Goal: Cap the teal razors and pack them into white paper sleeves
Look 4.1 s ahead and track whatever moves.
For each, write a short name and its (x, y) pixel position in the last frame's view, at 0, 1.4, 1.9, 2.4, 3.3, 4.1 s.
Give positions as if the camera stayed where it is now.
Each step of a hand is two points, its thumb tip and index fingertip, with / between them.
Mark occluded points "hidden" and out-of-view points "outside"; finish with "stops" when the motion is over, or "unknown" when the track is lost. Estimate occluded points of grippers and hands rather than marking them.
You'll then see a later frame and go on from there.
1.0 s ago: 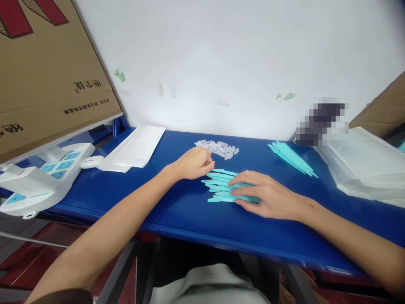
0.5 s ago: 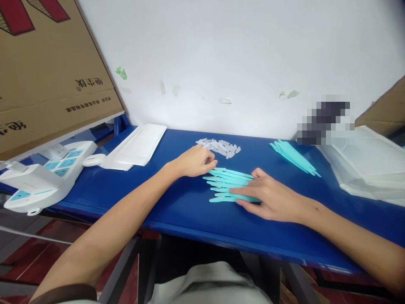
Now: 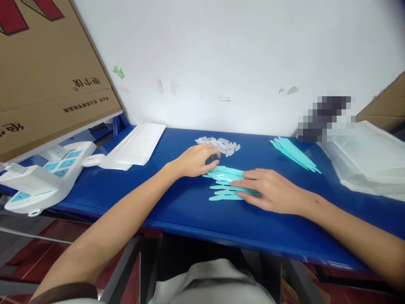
left hand: (218, 162)/(217, 162) (230, 187)/(233, 165) (224, 172)/(228, 161) (226, 179)/(227, 161) stops
right hand: (239, 193)/(231, 188) (239, 185)/(230, 173) (240, 186)/(234, 186) (240, 182)/(239, 184) (236, 196)/(229, 192) (236, 200)/(229, 196)

